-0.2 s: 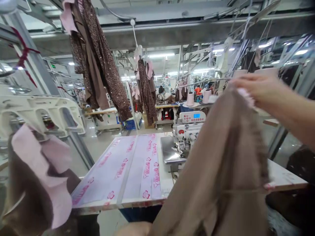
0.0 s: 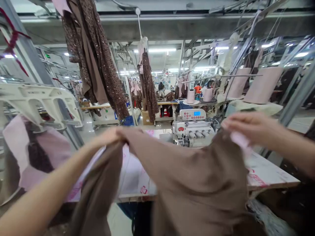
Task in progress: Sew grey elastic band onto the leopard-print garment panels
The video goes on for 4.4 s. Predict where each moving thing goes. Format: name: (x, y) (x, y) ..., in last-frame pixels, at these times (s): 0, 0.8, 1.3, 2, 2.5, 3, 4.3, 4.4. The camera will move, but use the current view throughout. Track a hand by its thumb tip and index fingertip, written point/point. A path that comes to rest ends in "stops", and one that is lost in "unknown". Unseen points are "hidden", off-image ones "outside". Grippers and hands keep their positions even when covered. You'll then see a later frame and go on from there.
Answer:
brown leopard-print garment with pink waistband: (187, 180) (141, 157) (155, 156) (159, 151) (160, 150) (160, 160) (160, 174) (160, 174)
right hand: (226, 121)/(222, 127) (163, 180)/(169, 186) (182, 168)/(181, 174) (182, 158)/(182, 165) (183, 156)/(188, 165) (184, 168)/(187, 175) (182, 200)/(180, 208) (182, 198)/(180, 206)

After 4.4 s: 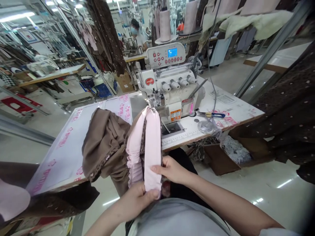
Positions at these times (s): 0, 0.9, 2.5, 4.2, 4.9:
brown leopard-print garment with pink waistband: (126, 147) (125, 139) (122, 144) (124, 154) (122, 147)
left hand: (158, 185)/(153, 195) (120, 121)/(122, 118) unknown
right hand: (151, 166)/(153, 171) (154, 158)/(155, 166) (152, 160)/(151, 168) (151, 179)/(157, 187) (154, 166)/(160, 177)

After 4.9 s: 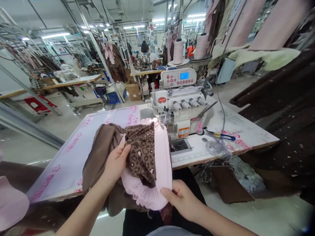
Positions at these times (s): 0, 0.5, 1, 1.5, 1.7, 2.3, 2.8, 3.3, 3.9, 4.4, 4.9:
brown leopard-print garment with pink waistband: (130, 164) (130, 152) (129, 155) (130, 159) (130, 161) (130, 148) (130, 157) (133, 165) (134, 163) (132, 161) (129, 144)
left hand: (131, 145)/(135, 142) (132, 123)/(134, 126) (166, 186)/(159, 197) (152, 155)/(146, 149) (147, 156)/(145, 164) (136, 128)/(137, 128) (163, 180)/(159, 189) (166, 202)/(166, 210) (155, 165)/(155, 163) (140, 147)/(142, 152) (141, 123)/(141, 124)
right hand: (162, 190)/(166, 203) (161, 155)/(165, 163) (161, 150)/(166, 158) (159, 190)/(164, 204) (159, 193)/(163, 208) (159, 150)/(166, 158) (162, 152)/(169, 163) (163, 221)/(174, 231) (165, 198)/(172, 213) (163, 185)/(165, 201) (159, 142)/(168, 151)

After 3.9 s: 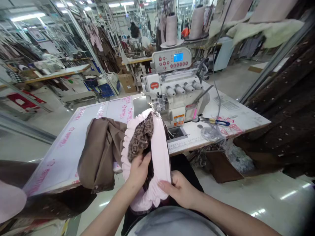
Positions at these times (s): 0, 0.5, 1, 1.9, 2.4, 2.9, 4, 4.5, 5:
brown leopard-print garment with pink waistband: (128, 152) (126, 150) (121, 134) (123, 142) (122, 129) (118, 138) (124, 151) (125, 149) (122, 131)
left hand: (150, 152)/(150, 151) (133, 136)/(136, 141) (133, 111)/(133, 113) (171, 158)/(176, 145) unknown
right hand: (159, 182)/(166, 194) (157, 170)/(160, 184) (153, 130)/(162, 139) (151, 122)/(156, 127) (158, 112)/(157, 119) (153, 131)/(159, 141) (152, 175)/(155, 186) (151, 173)/(156, 184) (151, 140)/(156, 149)

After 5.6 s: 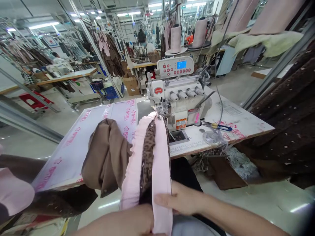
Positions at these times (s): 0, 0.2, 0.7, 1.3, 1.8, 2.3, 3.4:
brown leopard-print garment with pink waistband: (132, 161) (130, 155) (130, 155) (127, 137) (123, 132) (122, 133) (115, 141)
blue-handled thread snips: (219, 127) (219, 127) (219, 127) (219, 127) (219, 127) (219, 127) (213, 119)
left hand: (164, 230)/outside (158, 162)/(153, 170) (140, 142)/(139, 150) (131, 113)/(133, 118) (158, 143)/(158, 124) (150, 134)/(154, 121) (131, 141)/(135, 141)
right hand: (157, 182)/(159, 186) (158, 186)/(164, 195) (156, 185)/(161, 195) (157, 143)/(163, 155) (156, 124)/(160, 134) (156, 123)/(162, 130) (217, 122)/(215, 123)

